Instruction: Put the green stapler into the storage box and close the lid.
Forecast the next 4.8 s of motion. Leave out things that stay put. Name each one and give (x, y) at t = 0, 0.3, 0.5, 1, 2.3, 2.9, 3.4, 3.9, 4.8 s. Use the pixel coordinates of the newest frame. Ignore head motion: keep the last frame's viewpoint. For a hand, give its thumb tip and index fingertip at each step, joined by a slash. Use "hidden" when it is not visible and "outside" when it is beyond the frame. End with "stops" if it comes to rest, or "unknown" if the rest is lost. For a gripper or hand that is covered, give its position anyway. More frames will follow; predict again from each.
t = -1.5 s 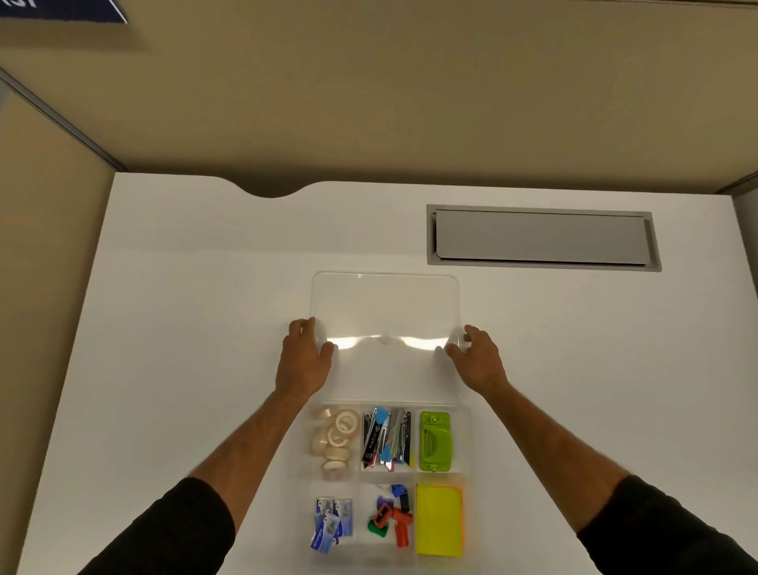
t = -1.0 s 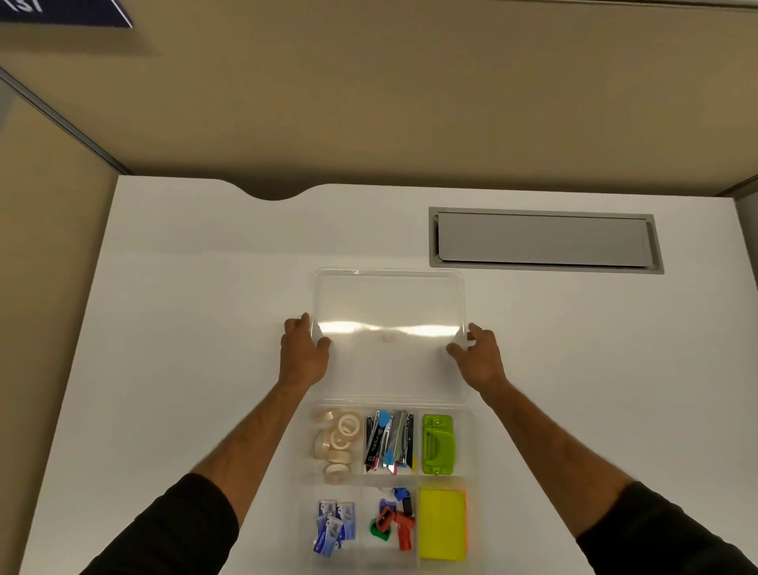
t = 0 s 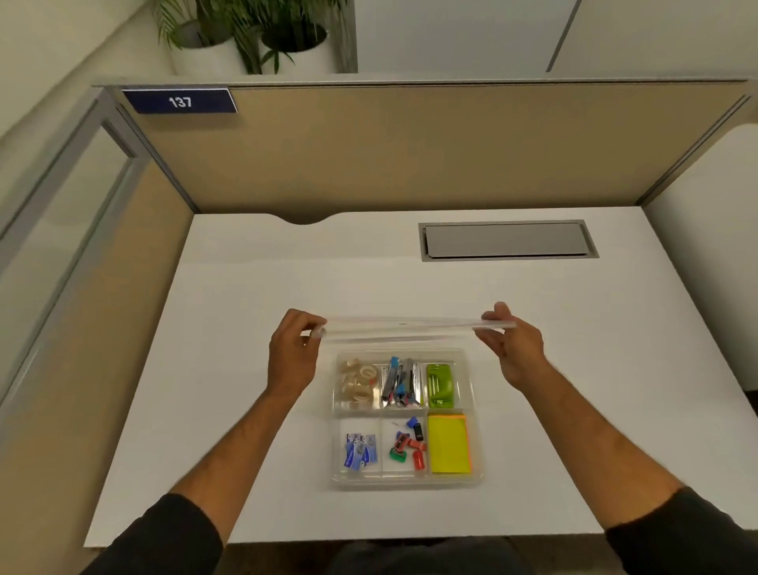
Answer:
clear plastic lid: (403, 325) (414, 368) (418, 387) (417, 395) (404, 410) stops
left hand: (317, 331)/(323, 329) (324, 378)/(326, 363) (332, 404)/(330, 376) (325, 404)/(330, 394) (332, 421)/(330, 380) (338, 424)/(347, 358) (359, 363)/(348, 337) (345, 349)/(344, 348) (343, 457)/(335, 449)
right hand: (493, 315)/(488, 316) (496, 374)/(496, 369) (501, 394)/(504, 380) (493, 411)/(495, 393) (475, 426)/(466, 377) (463, 416)/(454, 358) (467, 359)/(471, 345) (461, 351)/(459, 352) (477, 456)/(475, 453)

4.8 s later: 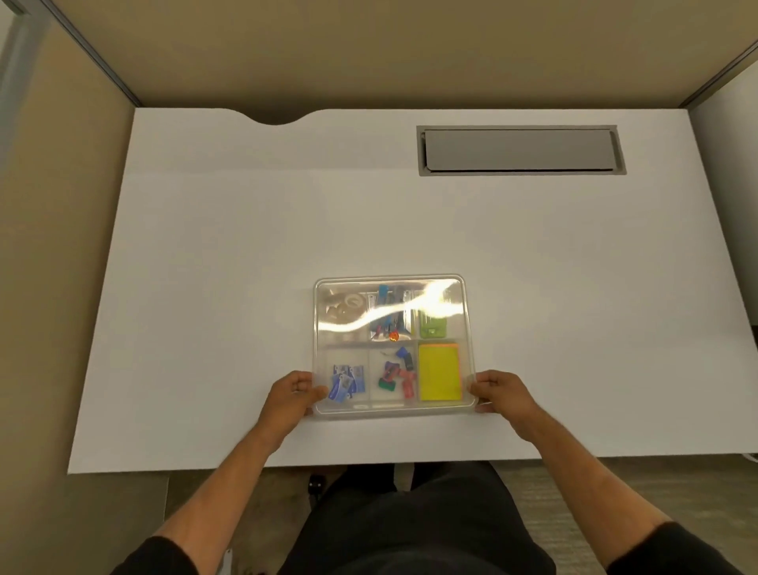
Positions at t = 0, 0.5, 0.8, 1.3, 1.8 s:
left hand: (327, 392)/(319, 383) (325, 407)/(320, 394) (330, 403)/(318, 379) (361, 406)/(351, 349) (362, 401)/(340, 334)
right hand: (469, 392)/(467, 387) (468, 401)/(466, 402) (464, 399)/(465, 393) (427, 401)/(433, 345) (426, 393)/(438, 334)

